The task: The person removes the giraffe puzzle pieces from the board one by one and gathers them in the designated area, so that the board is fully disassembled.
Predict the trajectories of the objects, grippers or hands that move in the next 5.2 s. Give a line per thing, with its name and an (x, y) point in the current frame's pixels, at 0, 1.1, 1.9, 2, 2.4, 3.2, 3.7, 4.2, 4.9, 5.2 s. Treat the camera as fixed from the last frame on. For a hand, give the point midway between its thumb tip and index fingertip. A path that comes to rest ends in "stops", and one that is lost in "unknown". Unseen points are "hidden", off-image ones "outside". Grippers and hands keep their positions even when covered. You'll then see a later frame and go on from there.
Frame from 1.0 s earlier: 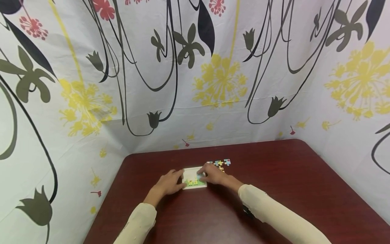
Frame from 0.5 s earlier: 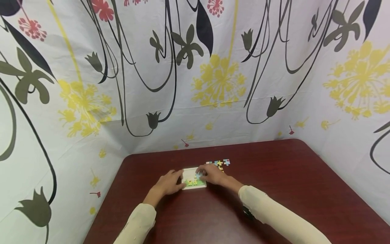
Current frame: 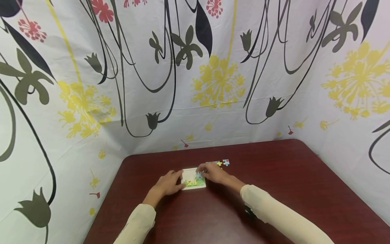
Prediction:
light blue puzzle piece: (199, 176) (220, 167) (228, 169) stops
right hand: (202, 173) (223, 165) (231, 166) (231, 166) (231, 165) (217, 172) (205, 176) (194, 179) (192, 182) (192, 182)

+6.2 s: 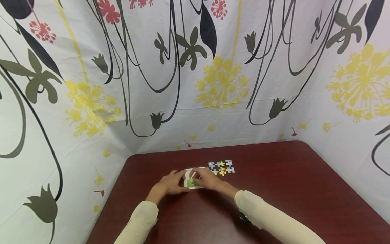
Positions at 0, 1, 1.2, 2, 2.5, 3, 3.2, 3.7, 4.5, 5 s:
green puzzle piece with yellow edge: (190, 182) (212, 176) (214, 177) (215, 179) stops
yellow and green puzzle piece: (196, 183) (196, 183) (196, 183) (196, 183) (196, 183) (196, 183) (195, 183) (196, 182) (197, 182) (209, 177)
right hand: (195, 179) (216, 173) (218, 173) (218, 174) (210, 177) (203, 181) (201, 183) (202, 183) (203, 180) (216, 175)

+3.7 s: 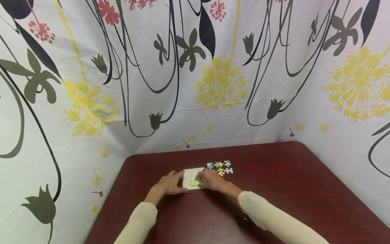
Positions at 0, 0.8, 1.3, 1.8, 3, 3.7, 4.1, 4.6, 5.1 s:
yellow and green puzzle piece: (194, 182) (196, 182) (208, 177) (218, 175) (222, 179) hidden hidden hidden hidden
right hand: (200, 183) (202, 180) (214, 175) (226, 173) (228, 176) (215, 177) (208, 179) stops

